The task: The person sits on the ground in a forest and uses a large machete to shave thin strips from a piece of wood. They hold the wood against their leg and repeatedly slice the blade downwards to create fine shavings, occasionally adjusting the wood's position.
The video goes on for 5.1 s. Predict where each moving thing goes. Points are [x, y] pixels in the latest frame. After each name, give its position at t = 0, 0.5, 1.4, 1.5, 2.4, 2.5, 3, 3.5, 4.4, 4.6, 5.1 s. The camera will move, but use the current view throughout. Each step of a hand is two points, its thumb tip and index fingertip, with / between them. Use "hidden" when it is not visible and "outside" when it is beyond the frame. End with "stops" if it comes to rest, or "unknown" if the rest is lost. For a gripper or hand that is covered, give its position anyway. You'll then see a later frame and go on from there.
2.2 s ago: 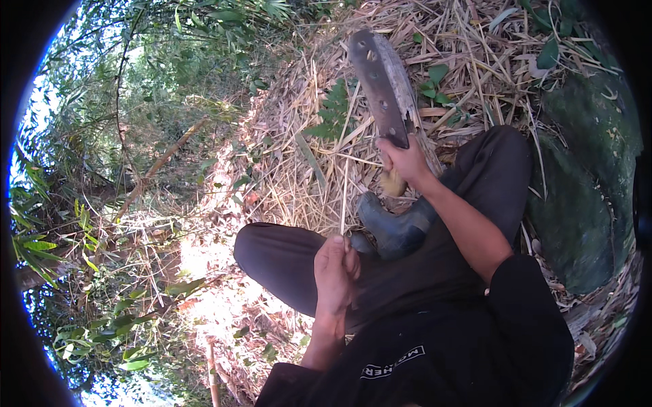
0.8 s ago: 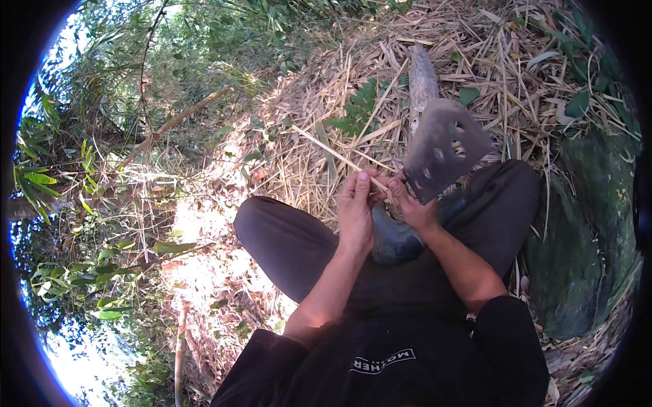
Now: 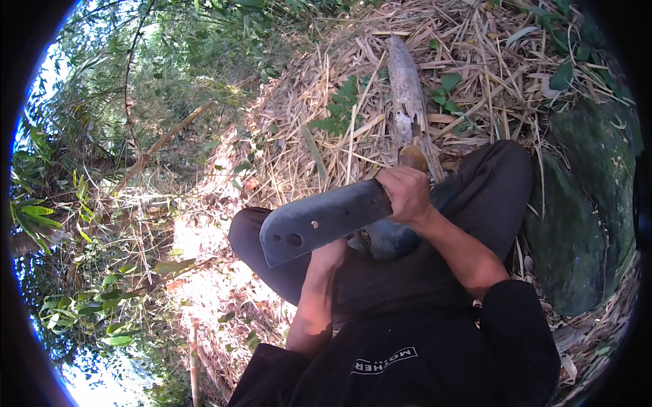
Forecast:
machete with wooden handle: [344, 212] [340, 211] [400, 123] [397, 122] [369, 183] [363, 179] [380, 177] [388, 220] [405, 139] [400, 137] [400, 140]
thin bamboo stick: [350, 158] [343, 163] [368, 216] [369, 216] [359, 217] [350, 203] hidden hidden hidden hidden hidden
left hand: [353, 222]/[350, 209] [344, 213]/[352, 218] [353, 235]/[361, 249] [356, 232]/[364, 249] [351, 231]/[359, 243] [342, 214]/[350, 229] [505, 103]/[497, 76] [615, 257]/[623, 263] [314, 133]/[323, 132] [319, 130]/[331, 127] [325, 139]/[327, 131]
right hand: [370, 195]/[386, 184] [367, 185]/[384, 175] [381, 161]/[385, 167] [380, 162]/[383, 164] [358, 192]/[366, 203] [356, 187]/[362, 206] [364, 175]/[366, 185] [364, 172]/[367, 177] [390, 168]/[385, 174] [384, 173]/[384, 176] [381, 174]/[389, 178]

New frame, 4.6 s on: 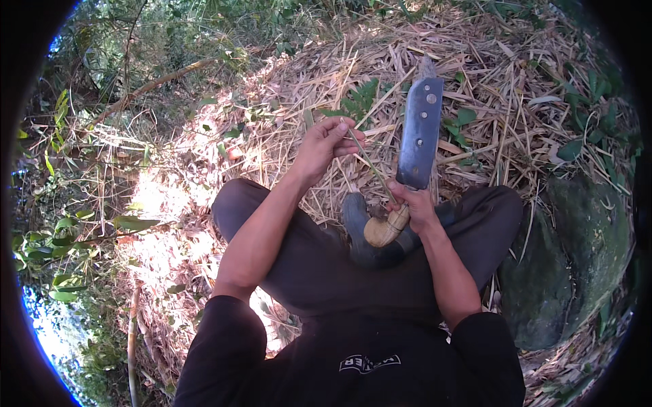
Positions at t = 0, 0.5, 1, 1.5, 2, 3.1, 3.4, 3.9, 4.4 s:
machete with wooden handle: [417, 155] [414, 157] [408, 163] [416, 152] [420, 162] [426, 154] [382, 165] [361, 184] [355, 183]
thin bamboo stick: [372, 166] [363, 157] [372, 166] [367, 150] [364, 149] [362, 156] [390, 135] [382, 151] [372, 154]
left hand: [344, 122]/[353, 123] [346, 133]/[348, 126] [359, 146]/[363, 143] [351, 134]/[350, 114] [343, 129]/[351, 120] [364, 159]/[372, 160] [371, 175]/[375, 174] [355, 194]/[365, 182] [353, 188]/[351, 191]
right hand: [391, 184]/[388, 186] [386, 184]/[391, 190] [384, 181]/[391, 194] [391, 176]/[391, 184] [392, 181]/[393, 180] [411, 173]/[419, 179] [405, 177]/[422, 174] [391, 182]/[404, 178] [376, 190]/[395, 181]

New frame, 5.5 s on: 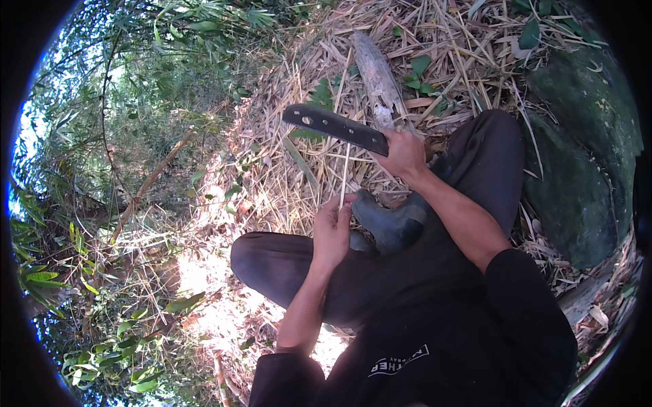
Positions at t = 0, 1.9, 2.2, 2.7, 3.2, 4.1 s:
machete with wooden handle: [351, 132] [339, 151] [342, 145] [341, 147] [331, 188] [373, 109]
thin bamboo stick: [344, 181] [340, 188] [347, 188] [326, 186] [327, 207] [345, 190]
left hand: [344, 203]/[352, 199] [341, 206]/[341, 203] [341, 210]/[339, 205] [329, 211]/[326, 203] [331, 213]/[326, 202] [342, 214]/[338, 201]
right hand: [375, 158]/[383, 146] [367, 173]/[374, 160] [368, 170]/[376, 157] [368, 166]/[378, 152] [362, 177]/[367, 164] [364, 147]/[368, 150]

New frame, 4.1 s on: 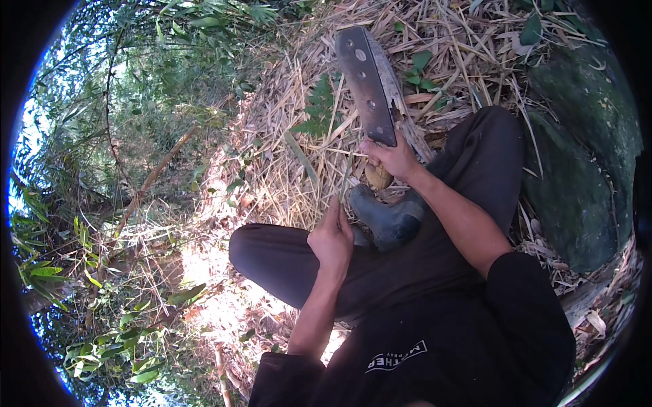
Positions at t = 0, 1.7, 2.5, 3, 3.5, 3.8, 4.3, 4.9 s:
machete with wooden handle: [372, 105] [337, 155] [333, 181] [332, 159] [327, 199] [326, 189] [326, 180] [325, 191]
thin bamboo stick: [343, 185] [319, 192] [330, 202] [325, 192] [321, 173] [322, 166] [326, 201] [335, 209]
left hand: [339, 209]/[336, 196] [319, 210]/[329, 219] [323, 205]/[332, 211] [323, 208]/[333, 218] [318, 210]/[328, 221] [327, 208]/[333, 224] [328, 207]/[335, 224] [325, 208]/[338, 214]
right hand: [362, 143]/[367, 145] [368, 179]/[374, 162] [364, 188]/[367, 170] [366, 171]/[371, 155] [361, 192]/[365, 174] [361, 189]/[364, 173] stops

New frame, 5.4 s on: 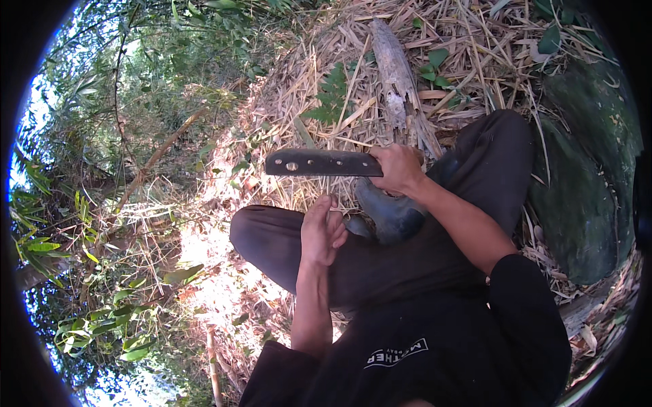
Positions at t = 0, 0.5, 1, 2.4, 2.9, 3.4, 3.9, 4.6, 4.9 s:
machete with wooden handle: [339, 164] [335, 176] [332, 189] [397, 85] [399, 86] [400, 88] [399, 87] [396, 52] [371, 88]
thin bamboo stick: [329, 187] [330, 196] [327, 165] [288, 100] [279, 120] [288, 123] [311, 131] [377, 121] [359, 129]
left hand: [325, 198]/[335, 204] [325, 199]/[334, 209] [331, 201]/[333, 205] [293, 121]/[300, 115] [288, 125]/[295, 117] [290, 128]/[287, 112] [309, 132]/[308, 118] [368, 158]/[380, 160] [353, 156]/[363, 159]
right hand: [369, 180]/[376, 164] [367, 173]/[371, 160] [366, 185]/[371, 170] [403, 116]/[404, 125] [405, 113]/[407, 123] [404, 115]/[405, 122] [403, 116]/[402, 122] [380, 92]/[385, 97] [386, 111]/[392, 101]

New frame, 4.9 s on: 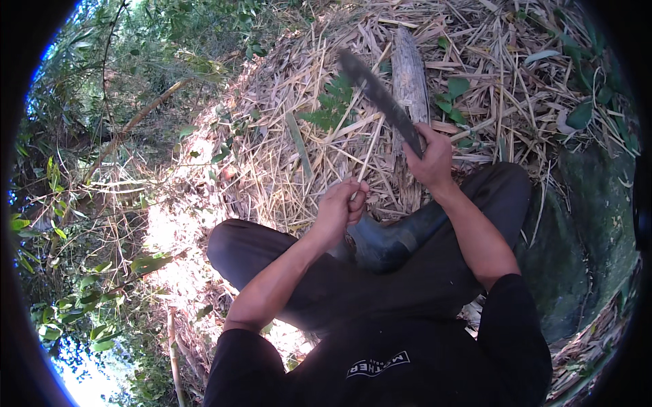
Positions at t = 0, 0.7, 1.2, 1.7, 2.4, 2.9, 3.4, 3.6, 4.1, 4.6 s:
machete with wooden handle: [392, 112] [339, 190] [376, 112] [333, 201] [335, 192] [401, 93] [324, 230] [334, 178] [343, 161] [336, 182]
thin bamboo stick: [369, 156] [351, 129] [364, 187] [337, 154] [326, 167] [337, 222] [313, 193] [322, 214] [328, 208] [322, 210]
left hand: [355, 184]/[366, 190] [339, 206]/[340, 187] [357, 231]/[362, 242] [331, 198]/[338, 206] [326, 215]/[337, 221] [328, 265]/[340, 275] [306, 223]/[320, 232] [318, 230]/[329, 242] [321, 231]/[326, 250] [315, 226]/[323, 245]
right hand: [402, 142]/[410, 132] [374, 171]/[386, 160] [403, 139]/[413, 128] [361, 191]/[374, 174] [364, 184]/[381, 169] [414, 124]/[425, 127] [349, 224]/[366, 200] [363, 190]/[380, 173] [377, 177]/[390, 163] [366, 191]/[380, 175]

